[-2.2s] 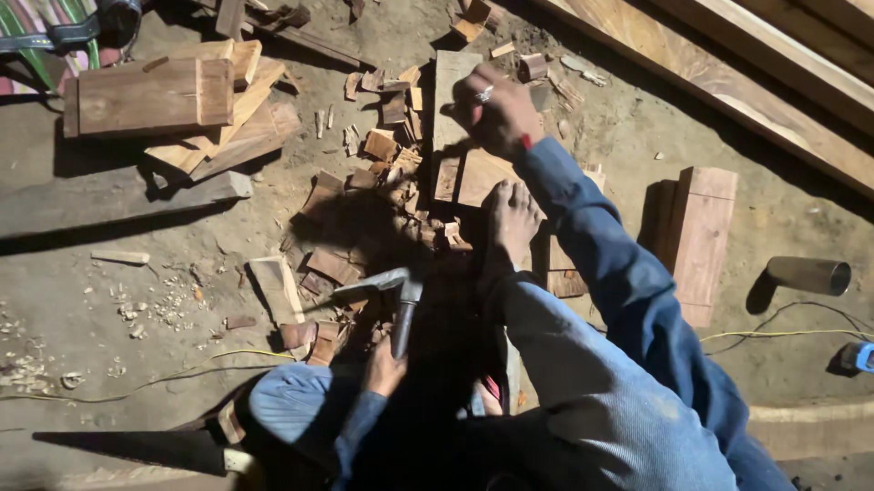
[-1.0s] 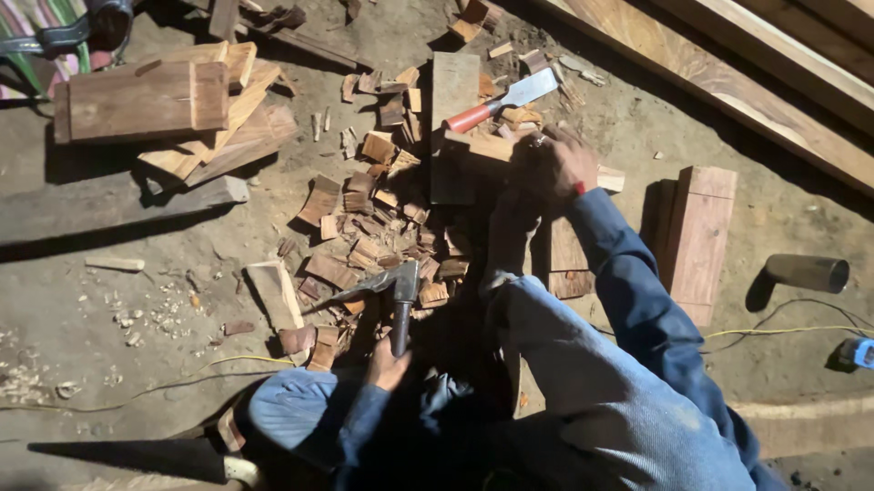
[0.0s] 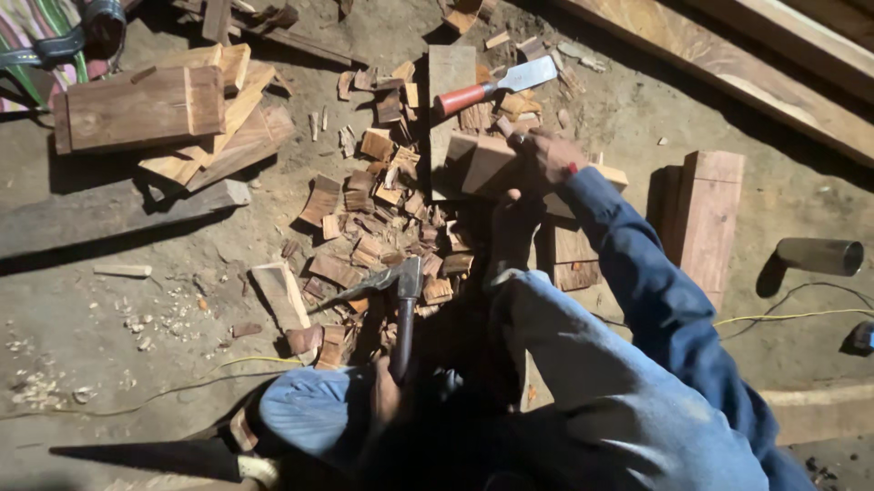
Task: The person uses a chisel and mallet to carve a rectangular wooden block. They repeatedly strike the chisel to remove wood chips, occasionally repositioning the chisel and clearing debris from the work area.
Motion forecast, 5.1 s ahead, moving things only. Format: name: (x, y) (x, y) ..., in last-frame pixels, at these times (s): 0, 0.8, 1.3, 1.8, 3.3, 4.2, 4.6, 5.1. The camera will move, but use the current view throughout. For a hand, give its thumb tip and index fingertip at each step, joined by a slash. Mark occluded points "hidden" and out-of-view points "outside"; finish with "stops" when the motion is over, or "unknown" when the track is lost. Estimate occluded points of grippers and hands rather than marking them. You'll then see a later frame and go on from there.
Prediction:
adze with dark handle: (406, 303) (444, 160) (447, 147) (447, 147) (460, 133) (437, 64) (438, 103) (448, 168)
left hand: (416, 364)/(400, 349) (441, 236)/(445, 239) (443, 214)/(447, 222) (440, 209)/(448, 216) (444, 214)/(438, 214) (409, 209)/(407, 236) (421, 206)/(428, 218) (433, 229)/(433, 224)
right hand: (516, 158)/(503, 136) (507, 190)/(513, 139) (508, 198)/(519, 146) (507, 183)/(517, 138) (505, 193)/(516, 142) (512, 180)/(516, 135) (500, 188)/(510, 139) (502, 192)/(514, 139)

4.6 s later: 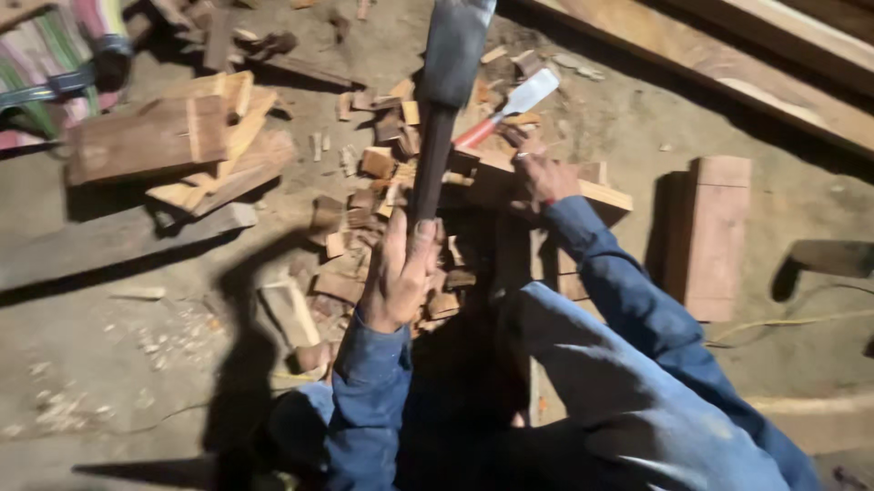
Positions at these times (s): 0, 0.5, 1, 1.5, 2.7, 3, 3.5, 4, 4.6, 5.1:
adze with dark handle: (438, 123) (451, 183) (444, 190) (438, 182) (444, 116) (446, 168) (449, 183) (457, 159) (454, 130) (456, 125)
left hand: (426, 225)/(433, 236) (439, 244)/(438, 239) (433, 248)/(434, 250) (431, 255)/(434, 263) (427, 244)/(433, 256) (441, 232)/(439, 239) (445, 235)/(436, 224) (446, 224)/(444, 231) (437, 218)/(443, 230) (440, 216)/(445, 230)
right hand: (504, 198)/(513, 149) (506, 202)/(517, 150) (513, 193)/(527, 148) (522, 178)/(512, 150) (513, 197)/(516, 149) (515, 175)/(506, 140) (516, 173)/(517, 155) (508, 202)/(517, 155) (509, 202)/(516, 152) (518, 191)/(518, 141)

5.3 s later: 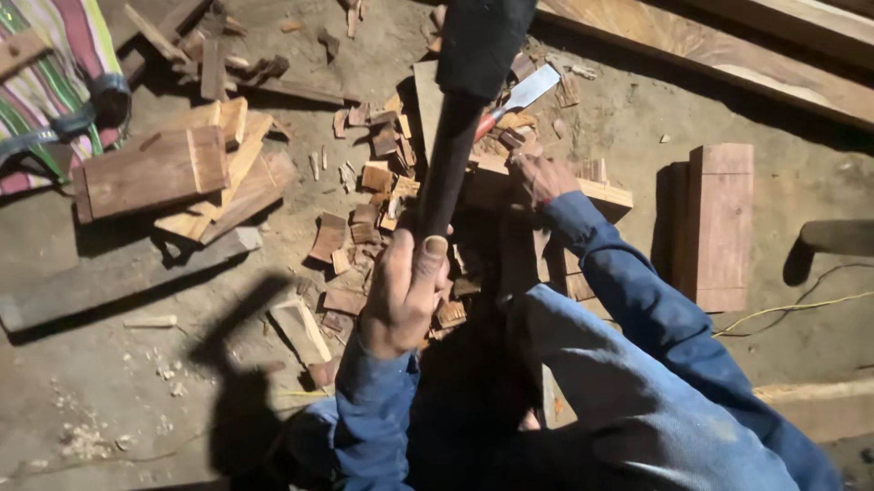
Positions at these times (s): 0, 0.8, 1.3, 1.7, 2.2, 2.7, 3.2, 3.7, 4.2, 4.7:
adze with dark handle: (459, 120) (463, 191) (449, 192) (461, 130) (457, 117) (457, 140) (446, 115) (418, 113) (450, 157) (442, 180)
left hand: (430, 247)/(441, 252) (434, 255)/(436, 251) (450, 242)/(447, 239) (440, 241)/(442, 255) (436, 256)/(433, 277) (442, 268)/(449, 273) (428, 261)/(433, 282) (412, 254)/(422, 277) (442, 257)/(444, 277) (447, 252)/(449, 252)
right hand: (528, 184)/(511, 144) (503, 190)/(507, 166) (511, 192)/(518, 146) (532, 183)/(522, 146) (524, 201)/(526, 153) (517, 211)/(524, 154) stops

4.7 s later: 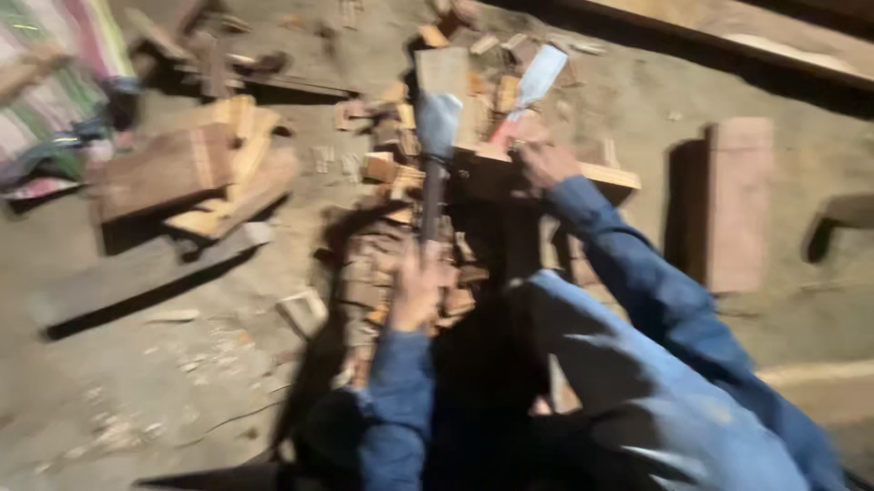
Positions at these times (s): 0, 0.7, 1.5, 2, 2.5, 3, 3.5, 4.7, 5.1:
adze with dark handle: (434, 166) (425, 95) (457, 144) (427, 101) (399, 72) (383, 86) (418, 137) (417, 283) (417, 279)
notched rectangular wooden block: (546, 175) (546, 176) (550, 174) (550, 172) (551, 172) (551, 171) (551, 172) (564, 164) (552, 160)
left hand: (440, 235)/(444, 236) (413, 235)/(418, 254) (446, 230)/(448, 239) (417, 225)/(421, 247) (400, 229)/(418, 231) (392, 232)/(406, 255) (415, 231)/(424, 250) (426, 340)/(401, 326) (427, 331)/(406, 323)
right hand: (514, 190)/(518, 137) (514, 193)/(517, 134) (516, 190)/(520, 134) (517, 189)/(522, 135) (519, 186)/(523, 130) (523, 188)/(529, 129) (525, 192)/(528, 130) (493, 151)/(467, 137) (525, 167)/(547, 119)

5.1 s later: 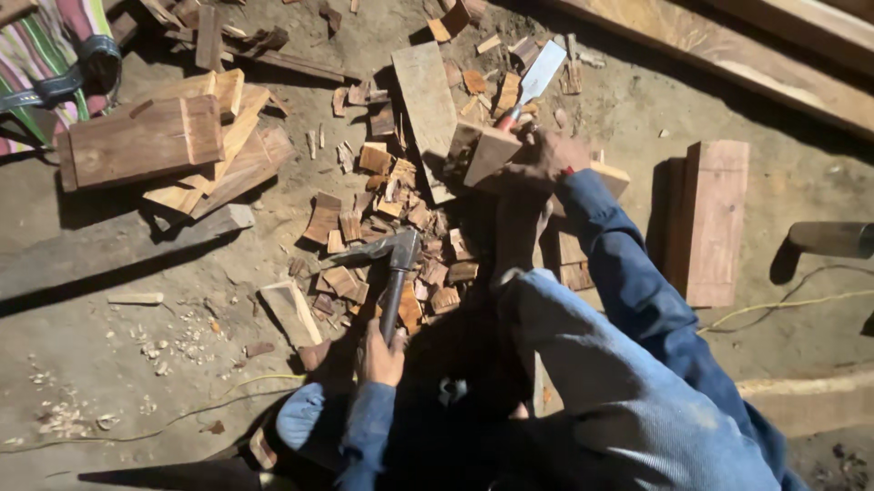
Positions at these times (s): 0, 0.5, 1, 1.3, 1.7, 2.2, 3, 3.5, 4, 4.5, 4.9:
adze with dark handle: (397, 273) (409, 164) (429, 103) (436, 125) (456, 152) (452, 139) (447, 97) (438, 137) (432, 163) (435, 159) (459, 167)
notched rectangular wooden block: (535, 166) (540, 180) (537, 182) (538, 180) (541, 185) (543, 183) (541, 183) (539, 179) (541, 185) (546, 184) (549, 187)
left hand: (404, 325)/(383, 316) (402, 256)/(408, 255) (420, 219)/(433, 216) (433, 208)/(441, 213) (444, 213)/(448, 226) (441, 212)/(444, 225) (421, 205)/(437, 211) (420, 222)/(428, 234) (421, 226)/(429, 234) (431, 221)/(437, 231) (447, 232)/(446, 245)
right hand: (510, 171)/(533, 127) (521, 169)/(519, 145) (502, 191)/(511, 140) (516, 172)/(509, 133) (522, 177)/(515, 138) (507, 195)/(517, 140) (513, 186)/(518, 140) (508, 195)/(519, 144) (514, 179)/(521, 145) (513, 201)/(523, 147) (516, 184)/(523, 142)

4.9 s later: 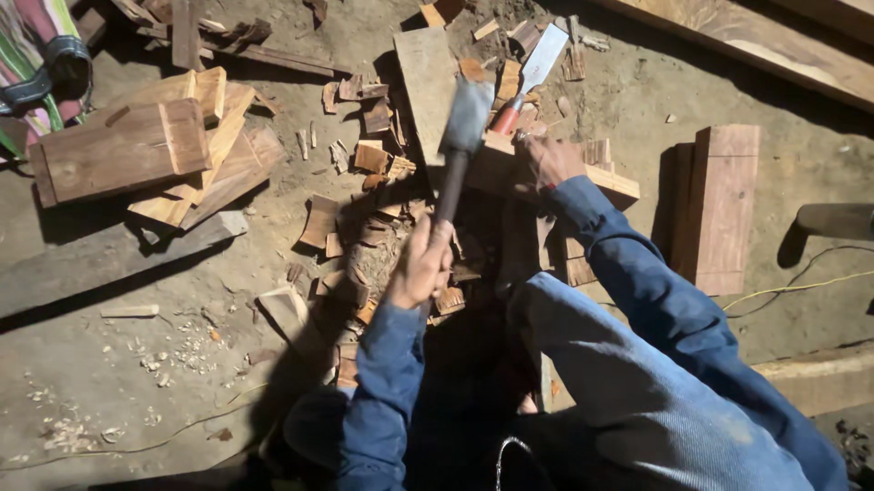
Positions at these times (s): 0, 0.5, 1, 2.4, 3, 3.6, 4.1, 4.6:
adze with dark handle: (456, 161) (458, 155) (459, 146) (395, 289) stops
notched rectangular wooden block: (546, 172) (545, 173) (547, 172) (519, 192) (495, 202) (543, 132) (632, 119) (635, 136)
flat pale wooden plank: (430, 98) (430, 98) (430, 98) (430, 98) (430, 98) (430, 98) (450, 156) (450, 169)
left hand: (445, 226)/(444, 238) (439, 223)/(442, 238) (439, 221)/(446, 232) (447, 211)/(439, 202) (432, 235)/(407, 222) (422, 226)/(401, 176) (482, 180)/(443, 148) (487, 251)/(485, 245)
right hand: (513, 170)/(518, 127) (510, 184)/(519, 133) (512, 184)/(522, 133) (464, 233)/(473, 189) (462, 238)/(467, 190) (620, 118)/(571, 75) (729, 135)/(689, 83) (725, 148)/(695, 95)

